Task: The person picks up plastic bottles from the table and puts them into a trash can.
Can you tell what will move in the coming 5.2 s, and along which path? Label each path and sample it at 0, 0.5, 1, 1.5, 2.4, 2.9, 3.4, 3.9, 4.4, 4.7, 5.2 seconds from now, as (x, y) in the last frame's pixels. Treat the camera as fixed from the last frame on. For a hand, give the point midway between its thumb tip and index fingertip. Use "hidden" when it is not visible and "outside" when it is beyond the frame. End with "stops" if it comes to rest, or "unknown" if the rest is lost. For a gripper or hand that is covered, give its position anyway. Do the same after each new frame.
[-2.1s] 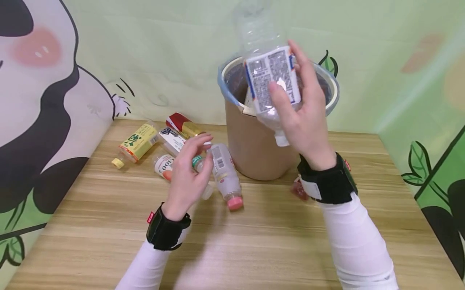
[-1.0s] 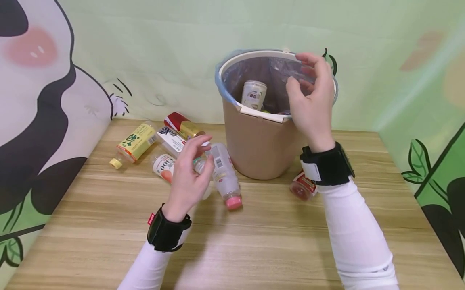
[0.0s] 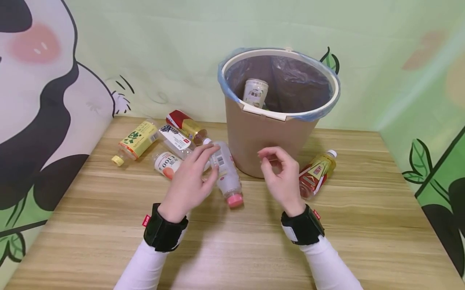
clear bottle with white peach label: (172, 168) (172, 168) (172, 168) (185, 175) (185, 187) (184, 192) (185, 196) (201, 182) (219, 171) (223, 172) (233, 176)
left hand: (217, 156) (217, 166) (195, 170) (185, 176) (186, 182) (189, 187) (187, 192) (204, 178) (216, 161) (223, 162) (222, 161)
right hand: (257, 156) (248, 169) (237, 168) (231, 172) (232, 173) (234, 172) (236, 172) (240, 167) (237, 164) (235, 164) (233, 164)

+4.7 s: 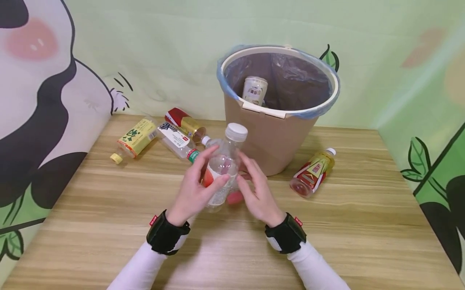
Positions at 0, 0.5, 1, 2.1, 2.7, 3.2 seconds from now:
clear bottle with white peach label: (222, 169) (231, 174) (231, 177) (235, 170) (260, 111) (304, 53)
left hand: (222, 160) (221, 159) (216, 159) (206, 150) (211, 145) (213, 146)
right hand: (234, 162) (232, 162) (226, 169) (230, 159) (257, 97) (315, 42)

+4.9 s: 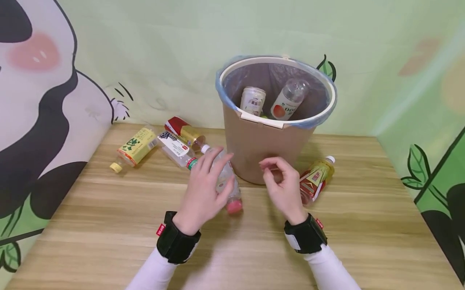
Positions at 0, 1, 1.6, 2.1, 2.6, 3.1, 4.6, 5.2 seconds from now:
bottle with red and gold label: (315, 180) (315, 180) (315, 180) (310, 184) (288, 200) (283, 201) (265, 183) (259, 152)
left hand: (231, 164) (247, 182) (253, 191) (251, 190) (248, 188) (245, 185) (228, 167) (226, 163)
right hand: (258, 165) (266, 179) (302, 186) (305, 181) (276, 194) (277, 197) (268, 178) (267, 153)

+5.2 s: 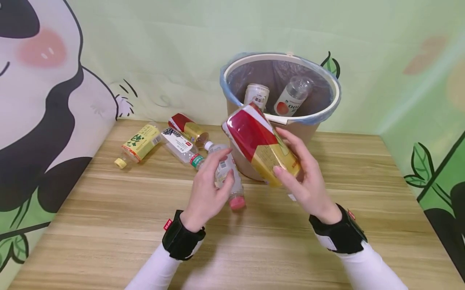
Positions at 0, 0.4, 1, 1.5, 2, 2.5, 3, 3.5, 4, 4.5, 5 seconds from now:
bottle with red and gold label: (263, 148) (291, 76) (251, 102) stops
left hand: (230, 159) (230, 159) (228, 159) (228, 158) (227, 160) (231, 167) (229, 170) (224, 168) (192, 148) (163, 136) (157, 138)
right hand: (271, 150) (298, 89) (290, 67) (290, 95) (282, 140) (259, 160) (248, 167) (243, 165) (227, 160) (215, 166) (218, 169)

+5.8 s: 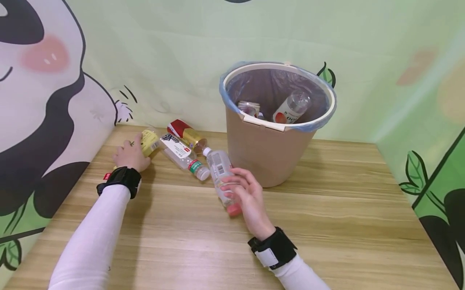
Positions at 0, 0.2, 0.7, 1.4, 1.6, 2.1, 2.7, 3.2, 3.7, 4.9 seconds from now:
yellow-label bottle with yellow cap: (144, 145) (144, 145) (148, 133) (181, 144) (193, 149) (227, 166) (238, 172) (241, 175) (243, 176) (261, 134)
left hand: (149, 146) (148, 145) (150, 134) (183, 143) (192, 147) (220, 161) (226, 164) (226, 163) (223, 164) (217, 155)
right hand: (229, 176) (232, 176) (241, 173) (249, 170) (249, 170) (247, 168) (244, 164) (244, 166) (243, 167) (261, 130)

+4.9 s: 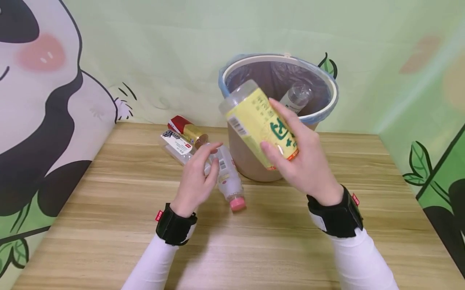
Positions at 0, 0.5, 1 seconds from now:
yellow-label bottle with yellow cap: (262, 129) (300, 48) (263, 94)
right hand: (261, 124) (302, 52) (289, 64)

